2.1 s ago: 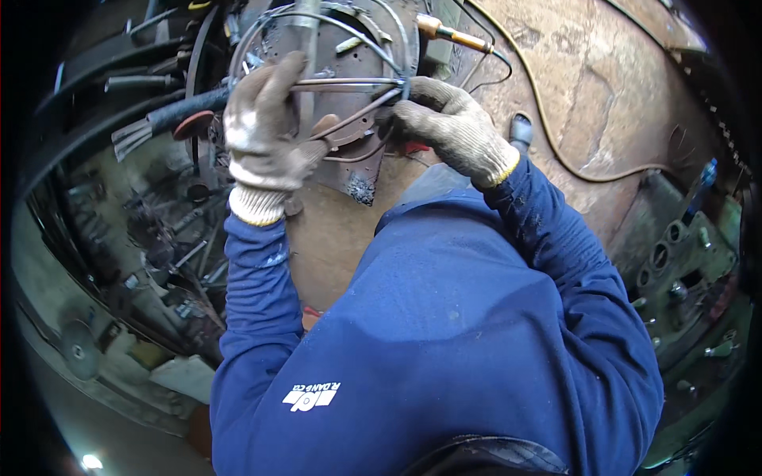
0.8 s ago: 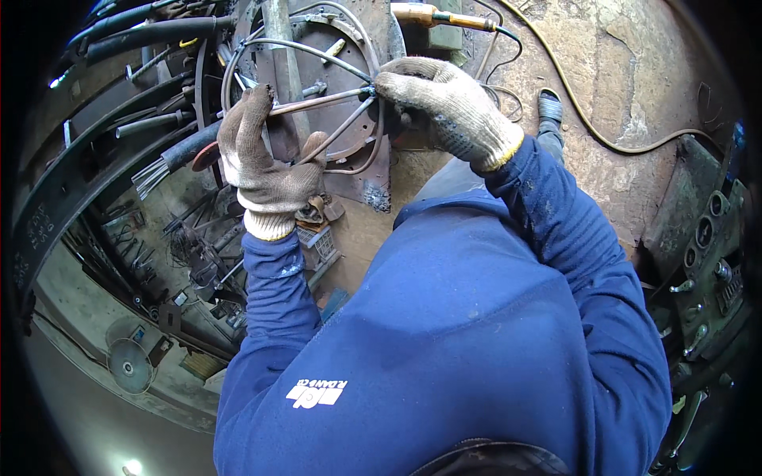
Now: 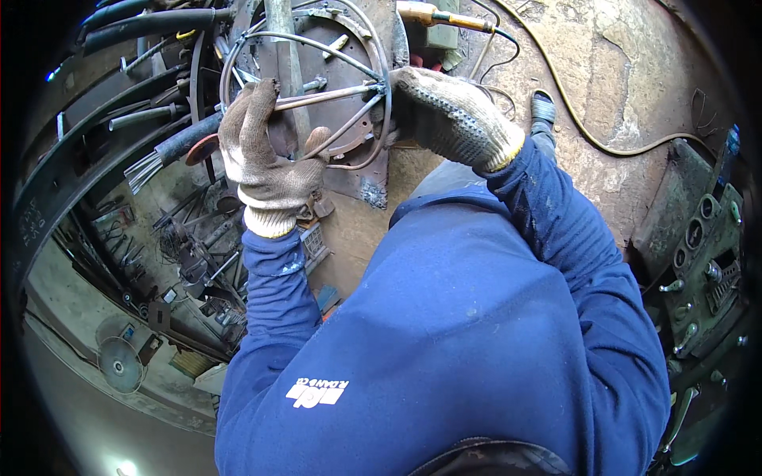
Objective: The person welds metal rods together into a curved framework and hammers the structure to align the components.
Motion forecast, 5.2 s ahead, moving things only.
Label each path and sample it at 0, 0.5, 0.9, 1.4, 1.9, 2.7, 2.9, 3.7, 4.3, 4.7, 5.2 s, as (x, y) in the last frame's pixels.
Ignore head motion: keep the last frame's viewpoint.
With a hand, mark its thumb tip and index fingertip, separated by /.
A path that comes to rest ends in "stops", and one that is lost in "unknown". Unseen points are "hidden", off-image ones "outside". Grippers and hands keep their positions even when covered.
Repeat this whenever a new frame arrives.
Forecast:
curved metal rod framework: (307, 83) (310, 81) (312, 80) (314, 78) (313, 77) (318, 70) (306, 63) (297, 85) (299, 101) (306, 102) (307, 86)
flat steel bar: (287, 57) (287, 57) (287, 57) (287, 57) (287, 57) (287, 57) (287, 57) (287, 57) (287, 57) (340, 97) (331, 89)
left hand: (322, 126)/(267, 82) (331, 124)/(279, 80) (337, 126)/(296, 74) (363, 142)/(306, 70) (367, 133)/(310, 68) (354, 113)/(312, 65) (346, 107)/(319, 64) (351, 96)/(322, 74) (268, 154)/(243, 147) (351, 168)/(331, 160) (340, 154)/(333, 149)
right hand: (411, 73)/(380, 78) (387, 86)/(377, 84) (415, 115)/(403, 102) (396, 99)/(394, 95) (394, 95)/(395, 100) unknown

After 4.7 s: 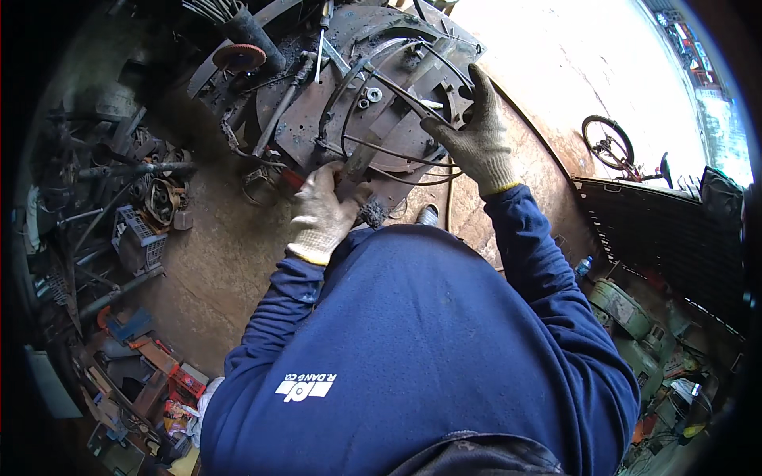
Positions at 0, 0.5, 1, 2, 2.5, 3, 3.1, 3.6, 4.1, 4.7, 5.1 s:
curved metal rod framework: (399, 117) (405, 109) (422, 95) (532, 74) (586, 184) (596, 200) (593, 196) (583, 165) (564, 182) (552, 195) (544, 195)
flat steel bar: (381, 129) (381, 119) (387, 110) (399, 87) stops
left hand: (361, 183)/(339, 167) (362, 167)/(347, 159) (359, 162)/(341, 151) (301, 184)/(274, 152) (504, 219)/(525, 189) (557, 229)/(579, 226) (560, 224)/(581, 219) (557, 194)/(568, 175) (556, 166)/(558, 154) (560, 180)/(549, 169) (564, 188)/(554, 165)
right hand: (423, 127)/(473, 71) (429, 110)/(478, 64) (443, 108)/(488, 57) (571, 89)/(525, 58) (606, 163)/(572, 119) (606, 183)/(579, 142) (598, 185)/(576, 144) (572, 173)/(554, 159) (569, 220)/(532, 224) (561, 199)/(565, 156) (545, 208)/(548, 164)

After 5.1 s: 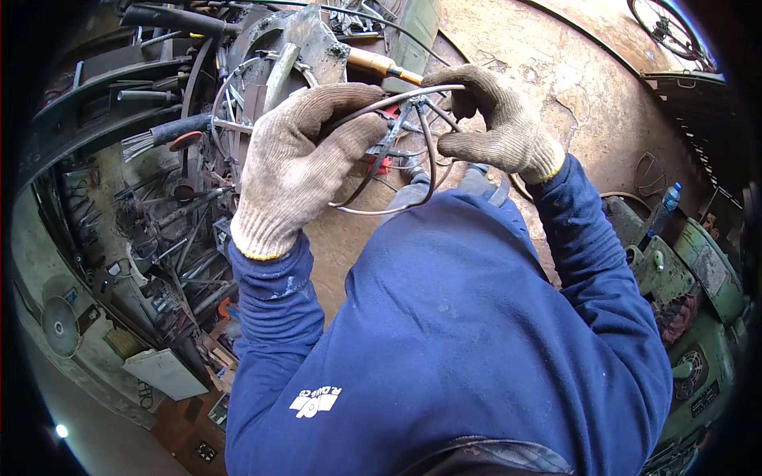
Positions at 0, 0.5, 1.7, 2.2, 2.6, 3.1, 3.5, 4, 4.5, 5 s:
curved metal rod framework: (393, 143) (409, 139) (441, 100) (433, 111) (384, 108) (337, 140) (351, 85) (380, 28) (340, 51) (282, 124)
left hand: (383, 130)/(374, 97) (411, 139)/(379, 71) (446, 92)/(386, 38) (435, 91)/(357, 31) (396, 143)/(330, 63) (394, 200)/(308, 138) (407, 154)/(337, 87) (468, 82)/(399, 19) (427, 102)/(306, 76) (373, 116)/(267, 149)
right hand: (435, 152)/(428, 82) (433, 149)/(437, 87) (433, 222)/(407, 150) (415, 219)/(387, 159) (450, 131)/(428, 109) (432, 162)/(400, 143) (443, 45)/(421, 63) outside/(452, 12) outside/(390, 9) outside

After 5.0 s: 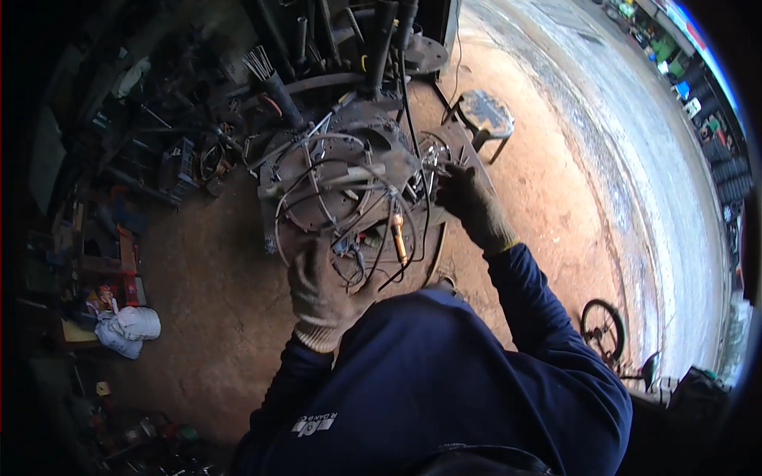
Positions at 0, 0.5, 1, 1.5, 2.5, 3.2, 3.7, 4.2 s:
curved metal rod framework: (339, 226) (348, 237) (356, 253) (362, 257) (381, 263) stops
black welding electrode holder: (407, 19) (399, 17) (458, 67) (520, 139) (455, 131) (456, 129) (463, 143) (469, 130)
left hand: (374, 273)/(322, 231) (382, 271)/(323, 246) (395, 274)/(341, 264) (398, 278)/(352, 269) (414, 264)/(369, 270) (416, 264)/(371, 262) (417, 265)/(371, 266) (418, 262)/(373, 268)
right hand: (469, 167)/(443, 166) (393, 25)/(392, 22) outside (509, 156)/(508, 143) (460, 153)/(461, 150) (461, 145)/(458, 147) (466, 156)/(460, 157) (471, 153)/(468, 144)

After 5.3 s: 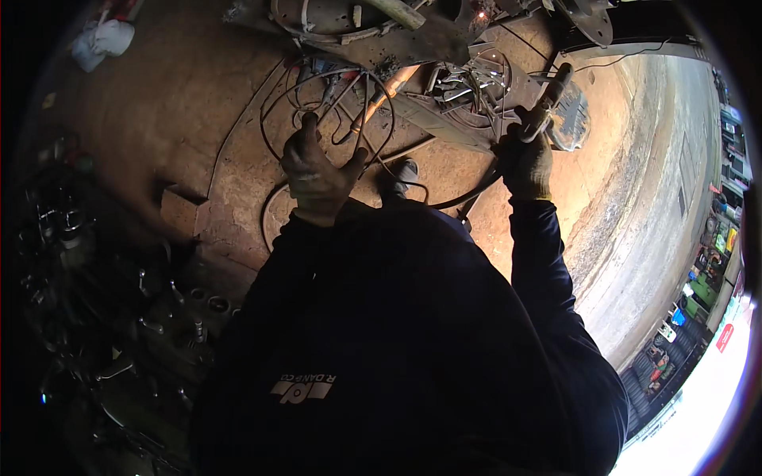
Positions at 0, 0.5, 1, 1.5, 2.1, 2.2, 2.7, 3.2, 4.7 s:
curved metal rod framework: (324, 121) (330, 119) (328, 111) (337, 111) stops
black welding electrode holder: (542, 109) (562, 109) (527, 160) (496, 169) (491, 163) (492, 162) (492, 160) stops
left hand: (366, 150)/(311, 114) (365, 150)/(310, 113) (366, 143)/(316, 107) (376, 144)/(329, 104) (379, 142)/(328, 109) (379, 143)/(328, 109) (370, 138)/(343, 114) (375, 144)/(333, 111) (379, 145)/(332, 108)
right hand: (529, 121)/(516, 111) (532, 123)/(540, 115) (496, 181)/(508, 159) (470, 198)/(487, 166) (466, 195)/(480, 163) (467, 194)/(482, 164) (468, 190)/(480, 163) (473, 187)/(486, 158) (474, 187)/(485, 165)

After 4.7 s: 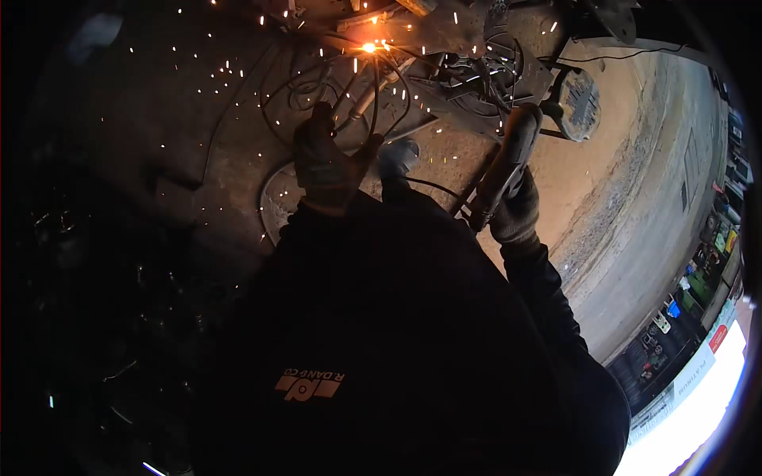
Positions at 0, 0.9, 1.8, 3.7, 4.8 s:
black welding electrode holder: (507, 161) (501, 160) (504, 158) (492, 155) (491, 152)

